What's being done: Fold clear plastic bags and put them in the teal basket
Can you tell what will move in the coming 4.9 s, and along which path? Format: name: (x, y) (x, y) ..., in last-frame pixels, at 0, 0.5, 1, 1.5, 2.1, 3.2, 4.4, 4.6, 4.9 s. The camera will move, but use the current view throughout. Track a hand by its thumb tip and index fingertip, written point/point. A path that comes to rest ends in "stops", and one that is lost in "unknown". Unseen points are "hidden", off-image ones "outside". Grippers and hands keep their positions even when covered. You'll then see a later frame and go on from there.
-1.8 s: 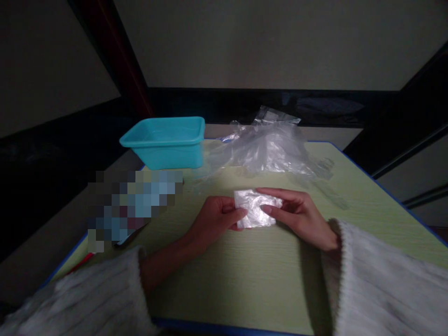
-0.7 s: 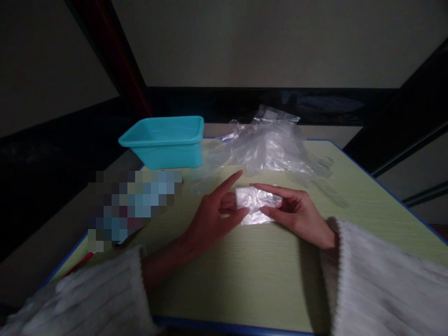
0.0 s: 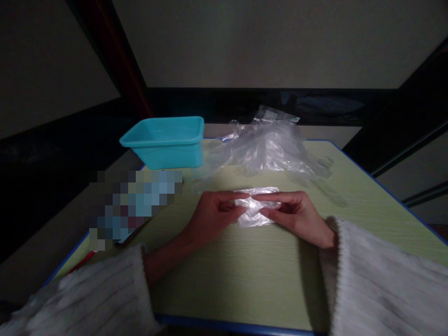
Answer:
folded clear plastic bag: (256, 206) (257, 205) (257, 204) (255, 202) (255, 202) (225, 150) (201, 132) (204, 131) (206, 128)
left hand: (247, 210)/(251, 196) (248, 212)/(249, 190) (248, 212)/(246, 183) (248, 211)/(242, 177) (247, 210)/(244, 189) (198, 156)/(190, 153) (173, 151)/(163, 147) (174, 151)/(164, 146) (174, 146)/(167, 146)
right hand: (260, 213)/(250, 200) (261, 211)/(248, 187) (259, 209)/(250, 181) (260, 209)/(248, 186) (259, 208)/(250, 197) (232, 153)/(222, 137) (201, 128)/(202, 127) (202, 127)/(203, 126) (205, 126)/(206, 123)

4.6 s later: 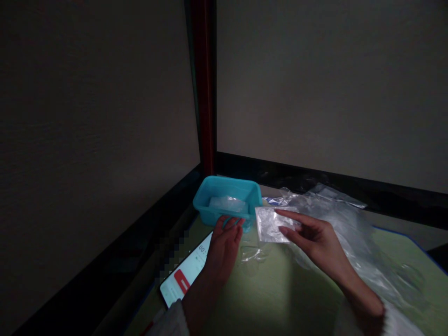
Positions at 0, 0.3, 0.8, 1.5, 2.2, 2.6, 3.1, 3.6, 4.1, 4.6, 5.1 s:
folded clear plastic bag: (275, 225) (278, 223) (316, 210) (278, 229) (272, 234) (274, 232) (275, 233) (275, 233) (277, 234) (277, 233) (275, 231)
teal plastic basket: (228, 202) (228, 203) (254, 209) (292, 246) (297, 250) (300, 251) (301, 251) (302, 250) (301, 249) (301, 249) (298, 247)
left hand: (237, 226)/(227, 217) (239, 223)/(231, 219) (261, 245)/(255, 233) (291, 288)/(289, 274) (294, 299)/(294, 278) (297, 303)/(297, 285) (299, 304)/(299, 288) (302, 305)/(302, 289) (303, 304)/(302, 290) (300, 303)/(300, 287) (301, 301)/(299, 282)
right hand: (278, 227)/(271, 213) (281, 227)/(275, 212) (320, 218)/(318, 198) (291, 235)/(277, 225) (292, 245)/(273, 245) (286, 243)/(266, 241) (276, 239)/(261, 241) (277, 233)/(262, 233) (277, 236)/(264, 237) (272, 233)/(263, 226) (264, 249)/(259, 222)

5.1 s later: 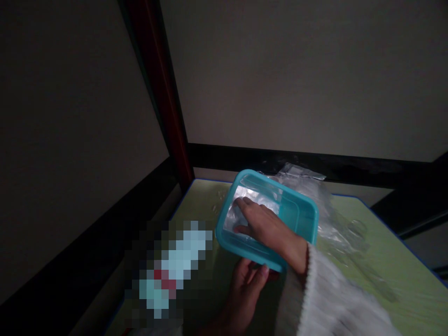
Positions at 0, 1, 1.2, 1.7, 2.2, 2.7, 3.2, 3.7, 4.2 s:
folded clear plastic bag: (247, 211) (245, 211) (243, 210) (245, 209) (246, 210) (237, 205) (210, 190) (205, 194) (206, 194)
teal plastic basket: (267, 221) (263, 219) (261, 218) (259, 218) (259, 219) (248, 208) (208, 185) (202, 191) (201, 197)
left hand: (266, 265)/(267, 251) (264, 261)/(263, 247) (260, 258)/(261, 243) (258, 256)/(259, 243) (257, 255)/(257, 245) (246, 242)/(248, 229) (211, 209)/(207, 207) (204, 207)/(200, 210) (204, 210)/(199, 212)
right hand: (238, 229)/(232, 205) (239, 223)/(233, 202) (241, 221)/(231, 203) (243, 236)/(227, 236) (243, 233)/(226, 234) (263, 221)/(241, 213) (264, 223)/(245, 212) (262, 226)/(249, 217) (250, 232)/(245, 222)

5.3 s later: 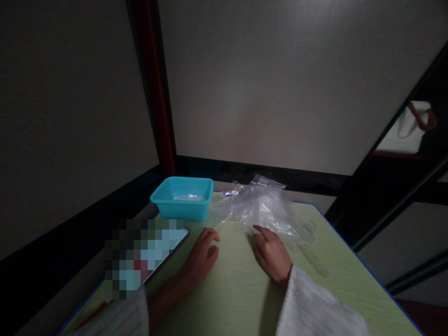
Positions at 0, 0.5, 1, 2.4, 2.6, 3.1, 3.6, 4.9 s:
loose clear plastic bag: hidden (264, 212) (258, 225) (241, 247) (242, 244) (243, 255) (245, 274) (231, 288)
left hand: (215, 250)/(220, 245) (222, 256)/(227, 258) (226, 258)/(231, 248) (223, 254)/(234, 250) (222, 249)/(231, 245) (233, 255)/(239, 257) (227, 252)/(237, 247) (229, 278)/(239, 264)
right hand: (259, 244)/(252, 241) (268, 234)/(264, 217) (252, 255)/(242, 239) (243, 274)/(236, 269) (258, 258)/(247, 252) (267, 249)/(260, 232) (268, 259)/(259, 232) (256, 279)/(247, 267)

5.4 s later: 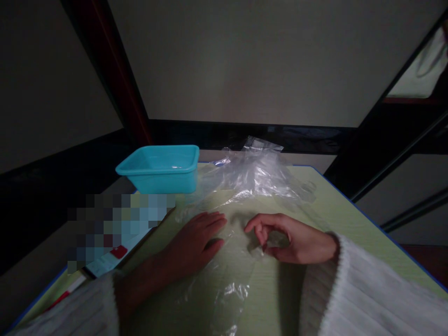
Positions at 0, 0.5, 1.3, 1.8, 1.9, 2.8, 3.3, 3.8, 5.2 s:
loose clear plastic bag: (225, 257) (226, 254) (227, 254) (228, 254) (228, 254) (231, 255) (235, 256) (238, 251) (234, 255)
left hand: (221, 242)/(230, 224) (219, 237)/(226, 223) (216, 233)/(223, 221) (214, 229)/(221, 221) (214, 229)/(221, 222) (215, 232)/(224, 226) (224, 251)/(236, 231) (232, 264)/(241, 235) (241, 267)/(250, 236)
right hand: (270, 253)/(245, 237) (275, 266)/(277, 270) (279, 289)/(273, 280) (300, 289)/(269, 272) (294, 288)/(269, 279) (250, 257)/(268, 260) (283, 265)/(284, 274) (256, 222)/(248, 208) (241, 264)/(236, 217)

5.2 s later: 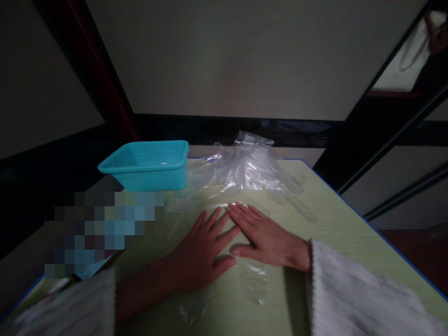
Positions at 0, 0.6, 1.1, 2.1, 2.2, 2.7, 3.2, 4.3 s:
loose clear plastic bag: (224, 248) (222, 251) (224, 254) (223, 254) (225, 254) (222, 255) stops
left hand: (231, 259)/(240, 229) (234, 292)/(250, 252) (224, 239)/(228, 215) (217, 242)/(214, 209) (218, 244)/(214, 209) (236, 274)/(234, 230) (236, 278)/(234, 231) (233, 270)/(222, 222)
right hand: (230, 256)/(226, 212) (238, 235)/(226, 211) (235, 232)/(227, 211) (239, 233)/(239, 204) (239, 232)/(238, 203) (224, 256)/(224, 217) (231, 244)/(233, 210) (230, 247)/(229, 210)

